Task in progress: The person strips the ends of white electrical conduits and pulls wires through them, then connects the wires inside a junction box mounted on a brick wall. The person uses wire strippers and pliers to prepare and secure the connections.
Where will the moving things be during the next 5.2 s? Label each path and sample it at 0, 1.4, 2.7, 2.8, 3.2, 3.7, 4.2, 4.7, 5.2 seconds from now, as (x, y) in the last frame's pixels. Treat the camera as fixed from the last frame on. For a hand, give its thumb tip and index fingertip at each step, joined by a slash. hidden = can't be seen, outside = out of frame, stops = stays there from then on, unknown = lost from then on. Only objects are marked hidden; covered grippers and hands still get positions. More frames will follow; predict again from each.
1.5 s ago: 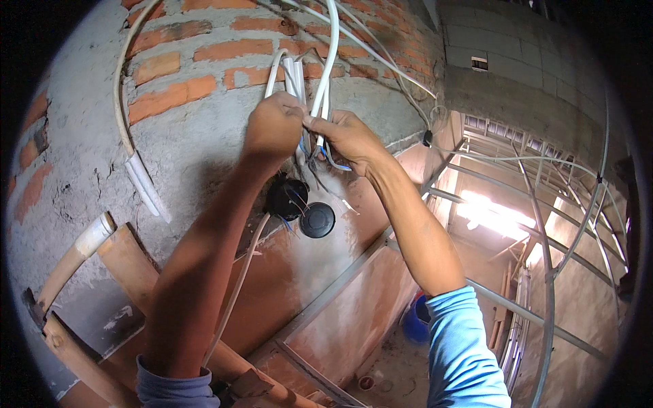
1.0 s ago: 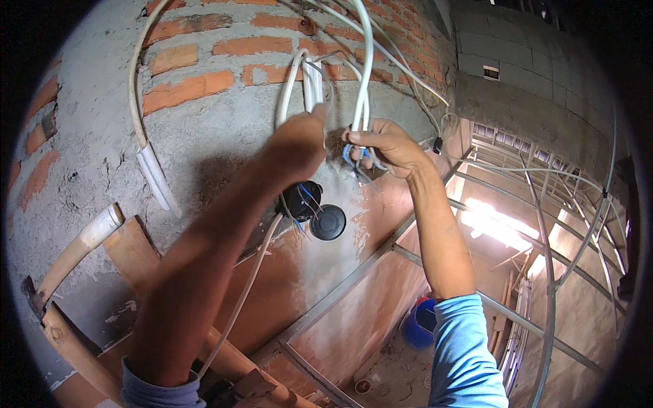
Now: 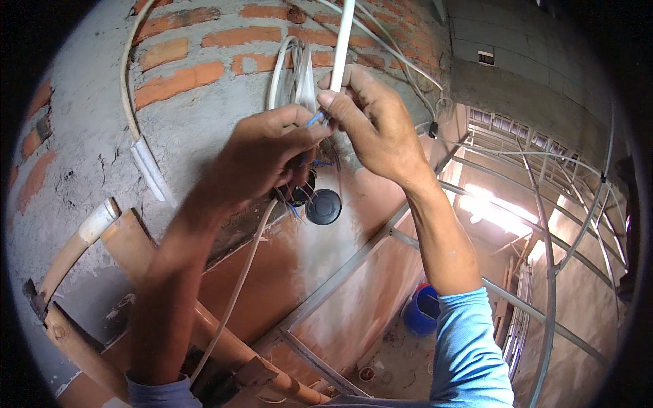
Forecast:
long white sheathed cable: (344, 41) (341, 52) (332, 64) (329, 66) (333, 72) (332, 72) (344, 71) (344, 74) (344, 78)
short looped white cable: hidden (334, 69) (342, 86) (343, 87) (345, 90) (345, 87) (347, 93) stops
left hand: (324, 128)/(322, 146) (291, 140)/(290, 129) (340, 114)/(328, 118) (341, 111)/(329, 121) (335, 119)/(324, 128) (340, 144)/(328, 143) (354, 132)/(339, 143) (355, 127)/(343, 145) (359, 113)/(349, 125)
right hand: (325, 98)/(330, 99) (328, 119)/(322, 121) (324, 139)/(321, 132) (326, 139)/(323, 132) (348, 150)/(343, 150) (353, 166)/(355, 157) (346, 180)/(353, 172) (360, 158)/(366, 147) (352, 155)/(348, 158)

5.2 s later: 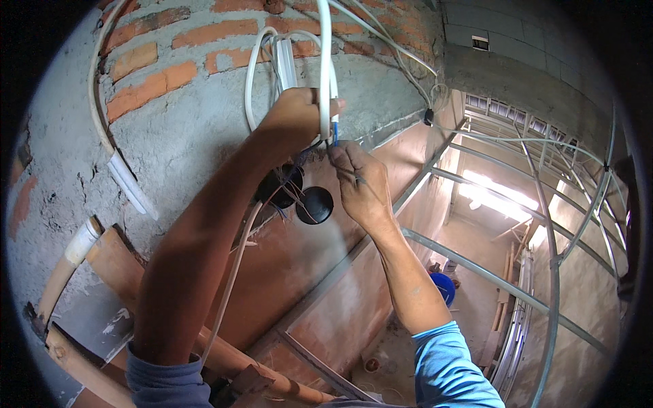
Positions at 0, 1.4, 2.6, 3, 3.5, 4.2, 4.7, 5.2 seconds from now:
long white sheathed cable: (325, 66) (306, 44) (306, 44) (306, 44) (306, 44) (268, 76) (264, 86) (273, 87)
short looped white cable: (333, 80) (279, 78) (286, 83) (295, 65) (313, 62) (297, 63) (288, 80) (280, 89)
left hand: (344, 104)/(334, 118) (270, 149)/(278, 138) (278, 138)/(284, 139) (278, 139)/(281, 147) (265, 153)/(268, 153) (247, 130)/(240, 153) (250, 130)/(241, 153) (253, 135)/(249, 154)
right hand: (339, 150)/(335, 153) (334, 125)/(337, 114) (277, 120)/(278, 119) (275, 111)/(271, 99) (275, 108)/(275, 113) (276, 126)/(287, 117) (269, 132)/(276, 122) (273, 139)/(278, 137)

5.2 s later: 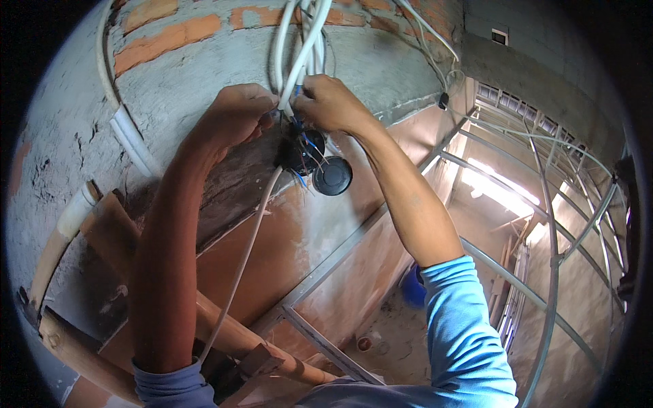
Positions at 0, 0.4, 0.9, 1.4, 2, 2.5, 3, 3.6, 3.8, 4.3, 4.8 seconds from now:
long white sheathed cable: (308, 46) (321, 42) (347, 39) (347, 39) (347, 39) (356, 8) (343, 22) (291, 19) (283, 8) (258, 8) (254, 24)
short looped white cable: (280, 43) (276, 42) (272, 37) (270, 38) (290, 47) (295, 45) (292, 50) (288, 51) (286, 52) (281, 54) (281, 54)
short looped white cable: (307, 53) (307, 46) (309, 43) (304, 42) (303, 46) (307, 44) (304, 48) (305, 26) (305, 26) (305, 26) (302, 47)
left hand: (278, 96)/(271, 116) (280, 95)/(280, 104) (294, 92)/(287, 99) (299, 96)/(287, 108) (305, 102)/(289, 108) (308, 98)/(298, 103) (305, 93)/(294, 93) (285, 6)/(315, 50) outside/(296, 28) outside/(300, 15) (282, 71)/(273, 78)
right hand: (295, 104)/(300, 102) (301, 115)/(303, 117) (314, 138)/(312, 136) (304, 148)/(306, 150) (324, 155)/(324, 164) (336, 103)/(319, 105) (343, 152)/(315, 147) (324, 159)/(301, 158) (328, 156)/(309, 170) (298, 143)/(293, 151) (312, 109)/(302, 105)

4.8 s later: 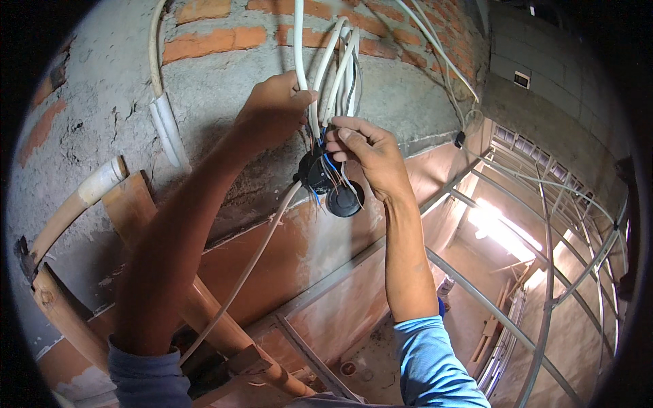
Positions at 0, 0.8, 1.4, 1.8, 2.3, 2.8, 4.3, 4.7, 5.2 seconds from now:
long white sheathed cable: (299, 46) (290, 43) (301, 41) (299, 51) (303, 62) (303, 63) (323, 68) (315, 83) (321, 75)
short looped white cable: (324, 61) (324, 61) (324, 61) (324, 61) (324, 61) (324, 61) (337, 87) (333, 96) (338, 91)
short looped white cable: (339, 76) (334, 81) (334, 81) (334, 81) (334, 81) (341, 79) (336, 91) stops
thin gray wire: (356, 87) (357, 90) (350, 92) (351, 92) (349, 98) hidden (361, 95) stops
left hand: (315, 93)/(306, 98) (307, 71)/(295, 81) (319, 77)/(312, 83) (316, 81)/(311, 84) (317, 90)/(310, 96) (315, 90)/(312, 97) (319, 107)/(311, 118) (318, 123)/(310, 131) (326, 124)/(317, 129)
right hand: (337, 133)/(328, 127) (356, 146)/(347, 146) (349, 49)/(347, 47) (354, 89)/(349, 90) (349, 139)/(344, 139) (332, 117)/(328, 117) (331, 176)/(336, 171) (332, 180)/(333, 174) (328, 174)/(330, 180)

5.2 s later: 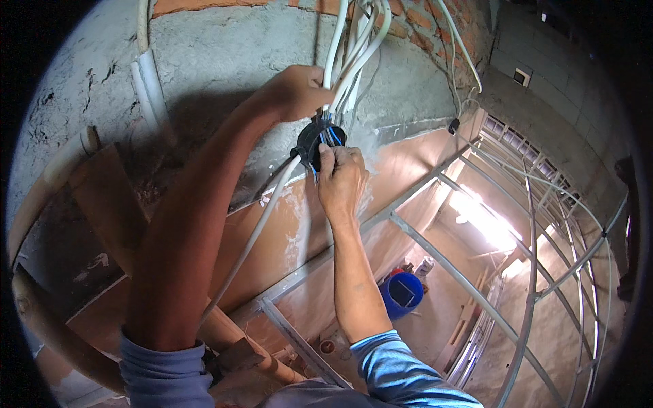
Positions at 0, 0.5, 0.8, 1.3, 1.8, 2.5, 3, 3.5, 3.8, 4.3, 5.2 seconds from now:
long white sheathed cable: (336, 41) (323, 42) (320, 45) (316, 45) (318, 37) (319, 35) (322, 17) (319, 15) outside stops
short looped white cable: (354, 61) (341, 62) (338, 59) (339, 55) (342, 48) (345, 49) (327, 50) (327, 41) (336, 25) stops
short looped white cable: (368, 53) (368, 53) (368, 53) (368, 53) (368, 53) (370, 51) (371, 55) (374, 54) (390, 52) (393, 51) (399, 60)
left hand: (330, 96)/(318, 101) (321, 92)/(313, 99) (318, 95)/(308, 101) (316, 95)/(307, 102) (315, 97)/(307, 103) (312, 94)/(309, 94) (308, 152)/(313, 152) (303, 146)/(312, 139) stops
right hand: (326, 150)/(327, 157) (332, 154)/(336, 165) (326, 147)/(318, 163) (337, 162)/(338, 155) (343, 157)/(337, 150) (329, 151)/(328, 168) (328, 153)/(321, 162) (346, 136)/(348, 135) (340, 142)/(344, 143) (321, 154)/(324, 150) (320, 161)/(324, 160)

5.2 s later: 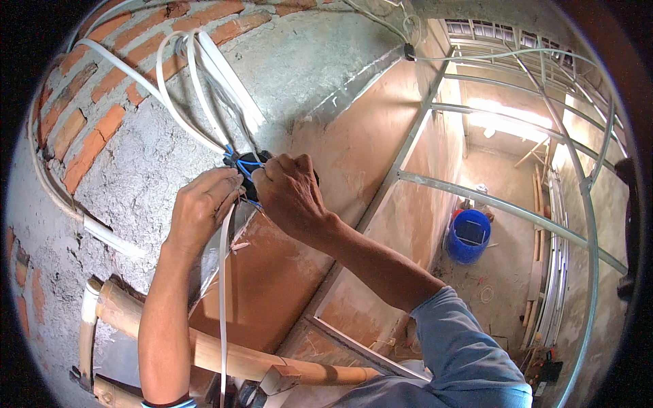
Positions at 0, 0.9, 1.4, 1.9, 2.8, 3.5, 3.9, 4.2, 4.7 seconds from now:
long white sheathed cable: (133, 73) (143, 77) (159, 79) (146, 72) hidden (196, 116) (205, 117) stops
short looped white cable: (165, 94) (168, 100) (183, 105) (170, 104) hidden (194, 106) (205, 111) stops
short looped white cable: (199, 87) (198, 87) (205, 91) (203, 91) hidden (222, 99) (227, 100) stops
left hand: (236, 191)/(235, 181) (239, 188)/(242, 172) (244, 183)/(246, 174) (236, 177)/(237, 172) (248, 163)/(247, 154) (249, 160)/(246, 153) (249, 160)/(250, 143) (251, 157)/(252, 148) (252, 154)/(253, 146)
right hand: (262, 188)/(264, 185) (252, 183)/(259, 191) (261, 172)/(263, 170) (262, 172)/(256, 160) (276, 156)/(279, 154) (255, 159)/(252, 147) (256, 139)/(257, 136) (257, 137)/(257, 144) (264, 134)/(262, 140)

